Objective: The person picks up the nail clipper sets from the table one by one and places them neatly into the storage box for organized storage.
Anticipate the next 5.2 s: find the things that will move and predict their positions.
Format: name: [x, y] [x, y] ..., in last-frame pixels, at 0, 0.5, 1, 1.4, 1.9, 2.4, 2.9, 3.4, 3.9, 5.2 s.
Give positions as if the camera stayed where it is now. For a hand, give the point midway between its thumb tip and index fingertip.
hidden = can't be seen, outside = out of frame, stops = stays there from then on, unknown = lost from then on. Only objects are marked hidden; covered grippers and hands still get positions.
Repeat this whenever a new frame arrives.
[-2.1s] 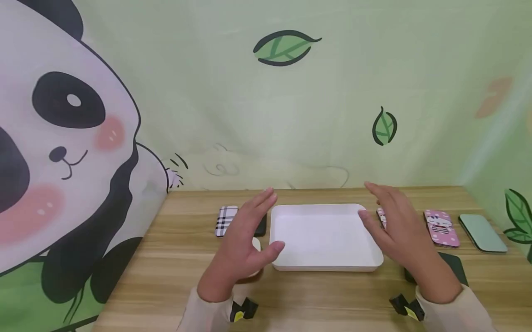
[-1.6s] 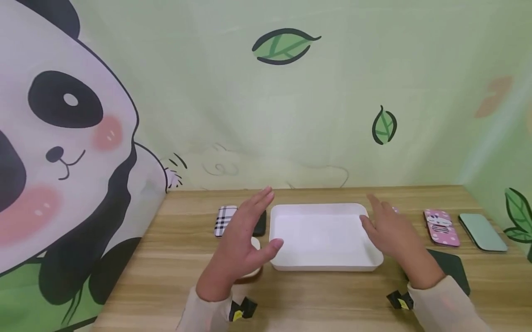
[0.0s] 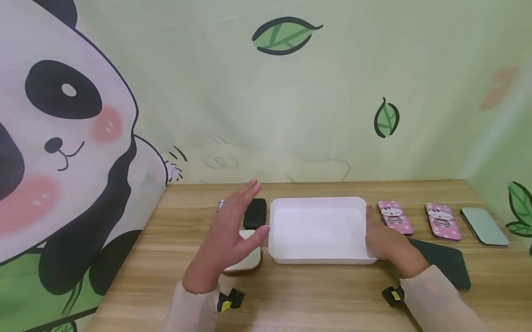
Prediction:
white and brown square case: [244, 252] [244, 252] [244, 252] [244, 252] [244, 252] [244, 251] [243, 251] [244, 251] [246, 241] [278, 216]
left hand: [262, 203] [258, 210] [254, 224] [252, 227] [249, 241] [249, 246] [250, 246] [251, 247] [252, 238] [280, 214]

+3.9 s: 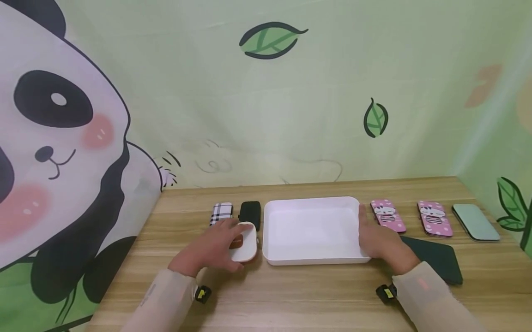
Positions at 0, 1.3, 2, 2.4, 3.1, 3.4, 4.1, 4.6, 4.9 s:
white and brown square case: [239, 243] [269, 217] [288, 213] [286, 215] [291, 220] stops
left hand: [246, 240] [274, 215] [293, 212] [292, 213] [295, 212] [295, 216] [293, 222] stops

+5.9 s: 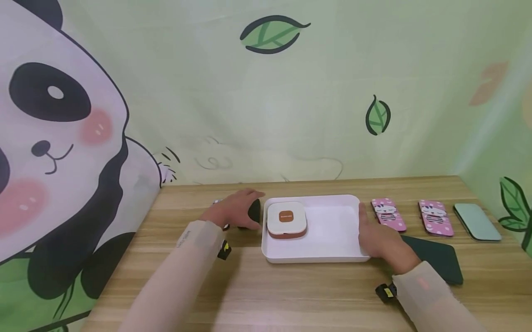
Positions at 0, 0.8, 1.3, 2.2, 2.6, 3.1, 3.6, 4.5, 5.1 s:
small black case: [254, 211] [252, 213] [251, 213] [252, 212] [254, 207] [257, 202] [270, 199] [314, 208] [336, 214]
left hand: [260, 207] [251, 212] [252, 212] [253, 210] [255, 205] [258, 199] [271, 197] [309, 205] [329, 211]

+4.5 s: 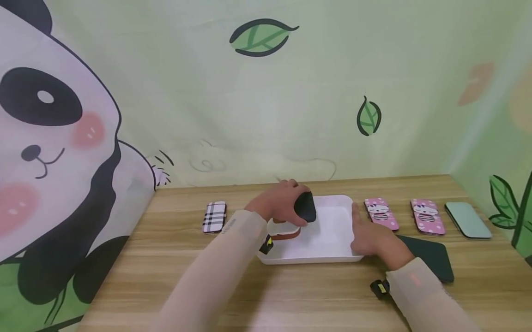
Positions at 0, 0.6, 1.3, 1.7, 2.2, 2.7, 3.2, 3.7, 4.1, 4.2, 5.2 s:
small black case: [305, 207] [327, 214] [341, 223] [341, 224] [344, 225] [343, 224] [343, 224] [338, 221] stops
left hand: [303, 205] [322, 211] [334, 221] [333, 223] [335, 225] [333, 224] [336, 220] [317, 197] [285, 190] [274, 190] [220, 212]

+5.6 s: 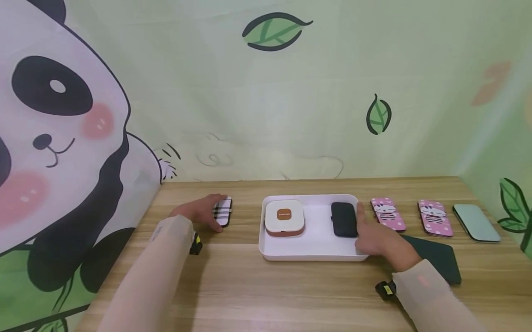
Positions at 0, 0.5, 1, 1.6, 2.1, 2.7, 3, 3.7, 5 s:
plaid case: [223, 211] [223, 212] [225, 208] [240, 196] [263, 194] [291, 191] [304, 194] [318, 205] [320, 220]
left hand: [226, 209] [228, 209] [230, 204] [245, 194] [266, 192] [292, 189] [304, 192] [316, 202] [317, 218]

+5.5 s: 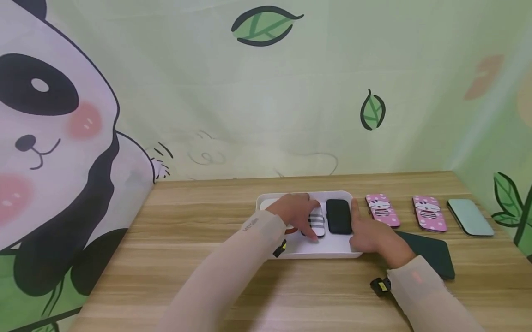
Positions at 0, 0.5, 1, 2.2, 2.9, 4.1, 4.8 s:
left hand: [311, 218] [310, 219] [310, 217] [309, 214] [296, 201] [267, 201] [261, 195]

